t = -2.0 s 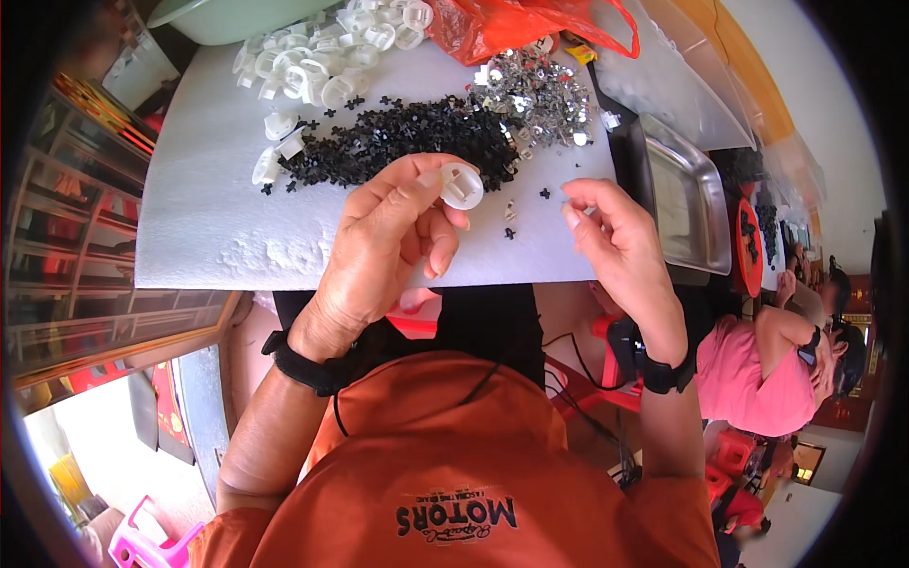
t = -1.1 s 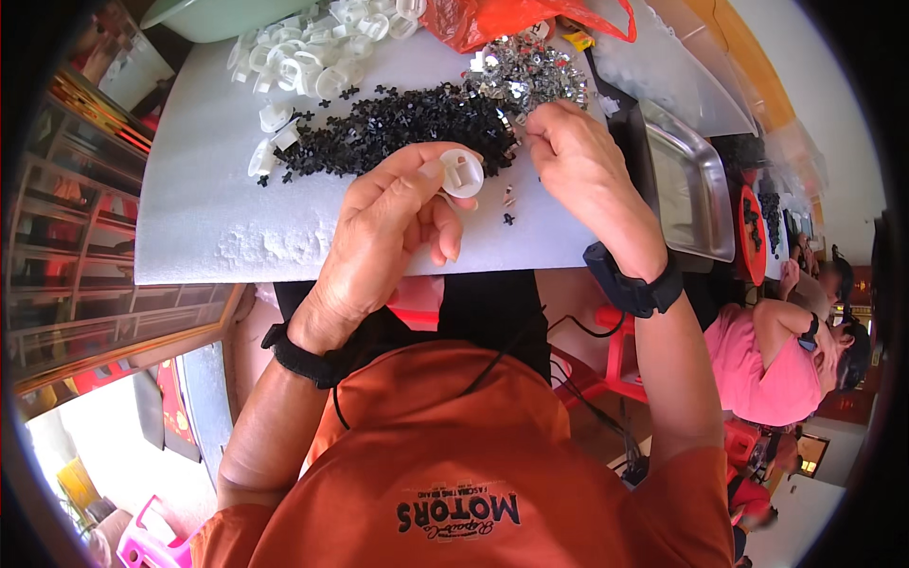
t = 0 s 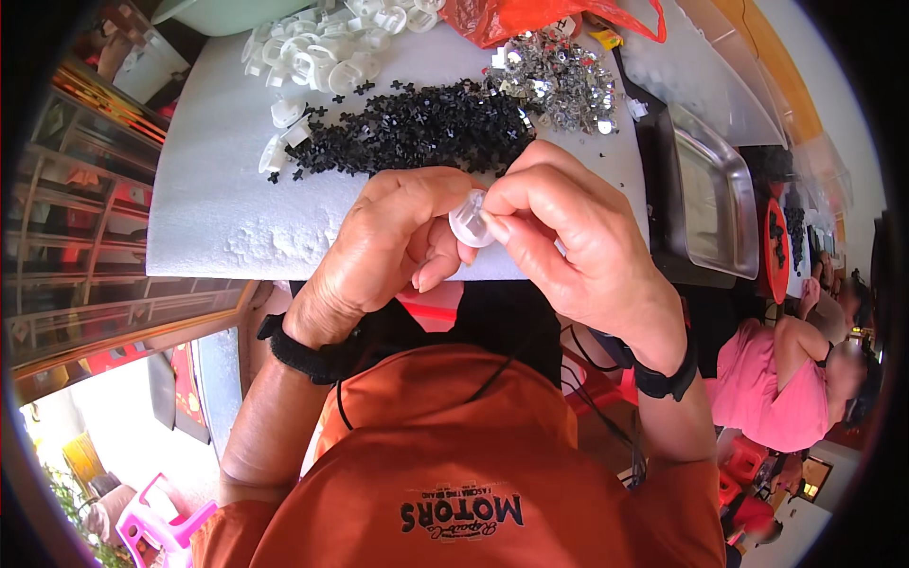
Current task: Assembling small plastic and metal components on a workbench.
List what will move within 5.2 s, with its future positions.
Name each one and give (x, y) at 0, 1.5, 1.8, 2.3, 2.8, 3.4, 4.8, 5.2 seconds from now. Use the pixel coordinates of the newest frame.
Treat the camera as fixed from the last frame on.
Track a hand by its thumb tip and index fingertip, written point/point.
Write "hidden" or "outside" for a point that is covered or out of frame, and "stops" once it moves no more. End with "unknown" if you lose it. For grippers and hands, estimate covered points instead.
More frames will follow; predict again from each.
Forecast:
round white plastic housing: (473, 219) (488, 179) (482, 177) (487, 185) (452, 173) stops
left hand: (450, 176)/(484, 219) (480, 195)/(494, 170) (480, 195)/(490, 169) (489, 202)/(496, 175) (419, 151)/(462, 149) (413, 140)/(465, 160) (415, 147)/(465, 157) (418, 148)/(473, 155)
right hand: (508, 213)/(506, 205) (495, 211)/(505, 204) (497, 202)/(497, 194) (492, 207)/(490, 205) (589, 189)/(579, 167) (555, 190)/(555, 184) (575, 183)/(588, 182) (569, 189)/(577, 184)

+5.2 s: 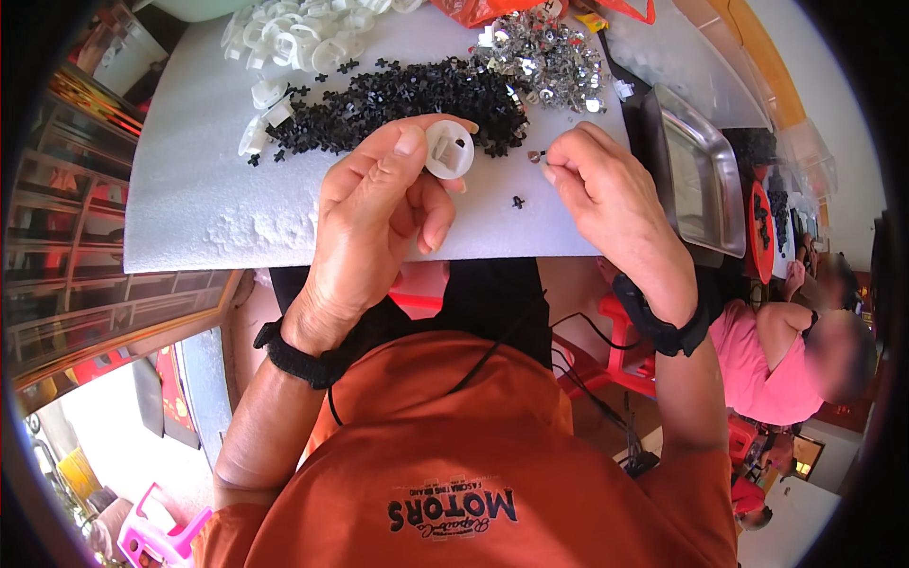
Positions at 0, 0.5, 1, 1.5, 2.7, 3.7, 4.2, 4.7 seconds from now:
round white plastic housing: (447, 149) (452, 165) (457, 163) (460, 178) (470, 191) (482, 185) (486, 196) (491, 189)
small black plastic cross: (543, 153) (509, 150) (457, 146) hidden hidden (477, 174) (483, 186) (488, 176)
left hand: (407, 124)/(462, 132) (415, 115)/(461, 172) (424, 108)/(451, 186) (437, 115)/(449, 196) (450, 125)/(469, 199) (464, 154)/(489, 156) (472, 187)/(501, 174) (482, 174)/(507, 176)
right hand: (558, 169)/(566, 164) (534, 161)/(540, 166) (476, 145)/(487, 149) (477, 172)/(498, 173) (483, 162)/(483, 165) (501, 181)/(509, 199) (504, 190)/(521, 209) (506, 187)/(519, 203)

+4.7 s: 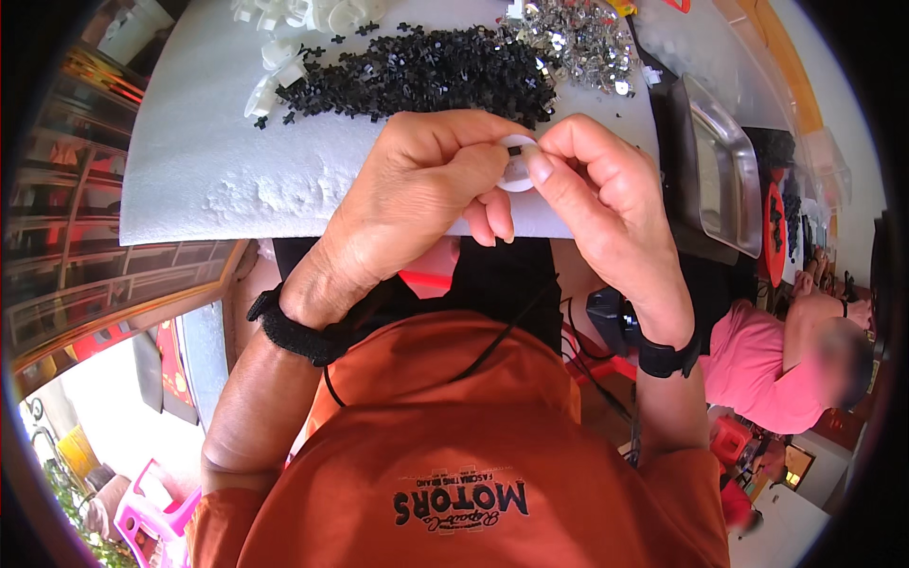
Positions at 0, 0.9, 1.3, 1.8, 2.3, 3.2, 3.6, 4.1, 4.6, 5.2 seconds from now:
round white plastic housing: hidden hidden hidden hidden hidden outside (500, 14) (528, 54) (508, 144) (506, 127)
left hand: (510, 146)/(535, 151) (505, 147)/(518, 152) (502, 140)/(523, 146) (503, 141)/(525, 150) (509, 145)/(529, 148) (507, 145)/(526, 147) (506, 142)/(525, 145) (487, 113)/(500, 100) (483, 123)/(510, 114) (503, 140)/(506, 109)
right hand: (534, 162)/(546, 181) (766, 72)/(751, 59) (582, 60)/(576, 31) outside outside outside (522, 12)/(534, 12) (557, 32)/(564, 47) (540, 115)/(551, 123) (520, 121)/(540, 138)

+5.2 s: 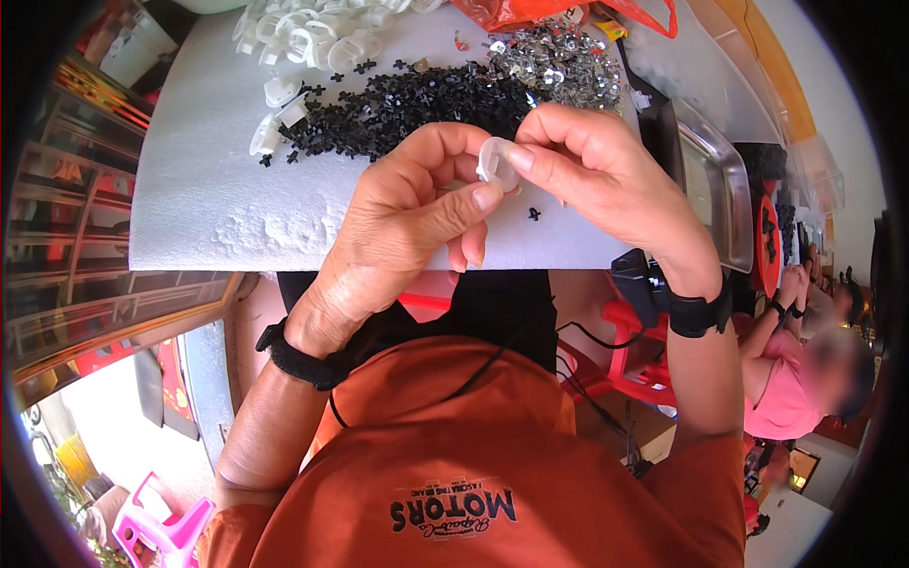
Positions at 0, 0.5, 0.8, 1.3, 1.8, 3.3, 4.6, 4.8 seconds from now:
round white plastic housing: (497, 165) (496, 166) (492, 164) (494, 163) (496, 161) (489, 182) (493, 163) (494, 165)
small metal contact clip: (555, 164) (555, 164) (555, 164) (556, 173) (557, 182) (511, 187) hidden hidden
right hand: (511, 159)/(530, 173) (573, 149)/(568, 149) (575, 181)/(568, 164) (566, 163)/(576, 157) (569, 181)/(576, 175) (532, 178)/(537, 176) (512, 186)/(514, 178) (508, 182)/(512, 176)

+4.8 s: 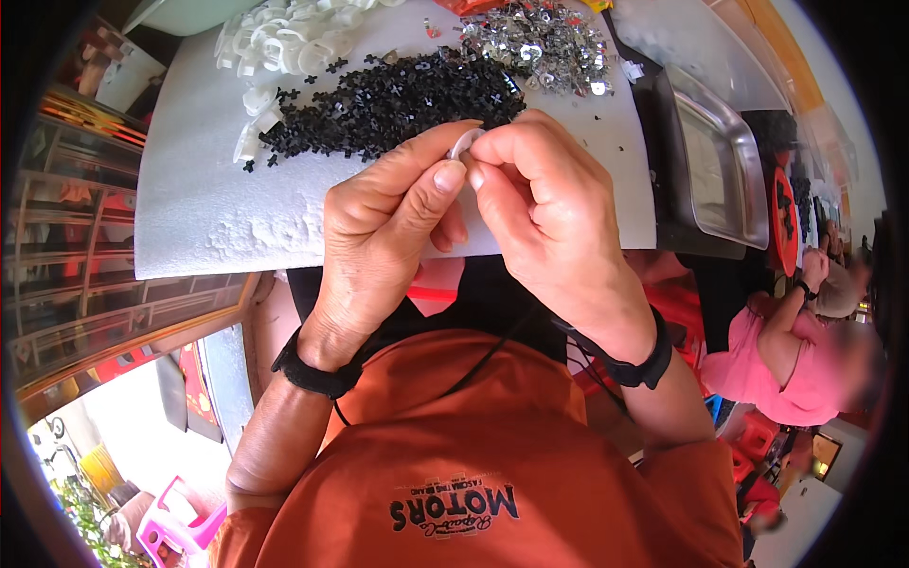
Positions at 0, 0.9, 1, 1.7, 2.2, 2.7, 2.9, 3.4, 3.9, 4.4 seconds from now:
round white plastic housing: (466, 146) (439, 139) (439, 139) (443, 136) (444, 138) (446, 139) stops
small black plastic cross: (519, 194) (519, 194) (519, 194) (510, 180) (503, 174) hidden hidden hidden hidden hidden
left hand: (460, 167)/(472, 134) (398, 123)/(443, 125) (398, 124)/(442, 123) (404, 124)/(446, 116) (406, 123)/(449, 118) (407, 123)/(451, 120) (411, 124)/(454, 126) (413, 124)/(454, 119) (414, 125)/(455, 120) (411, 125)/(457, 132)
right hand: (484, 162)/(485, 156) (566, 162)/(558, 151) (567, 173)/(558, 161) (527, 184)/(535, 182) (517, 177)/(530, 169) (513, 183)/(513, 174) (509, 180)/(508, 172) (507, 179)/(503, 173) (506, 181)/(511, 172) (505, 179)/(503, 172)

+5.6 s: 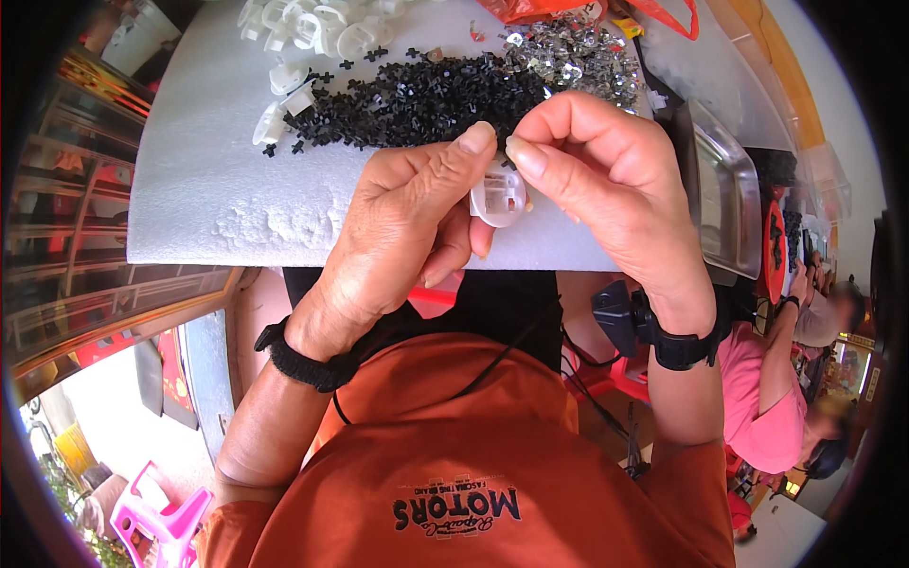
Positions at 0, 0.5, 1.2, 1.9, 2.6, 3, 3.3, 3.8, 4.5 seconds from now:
left hand: (478, 122)/(489, 211) (471, 115)/(483, 208) (479, 125)/(496, 203) (468, 121)/(497, 192) (471, 118)/(497, 191) (473, 118)/(487, 203) (468, 122)/(498, 184) unknown
right hand: (519, 155)/(516, 166) (516, 153)/(519, 149) (526, 175)/(536, 170) (522, 170)/(523, 166) (525, 165)/(526, 162) (519, 161)/(518, 153) (516, 165)/(516, 155) (519, 166)/(519, 159) (516, 163)/(522, 163)

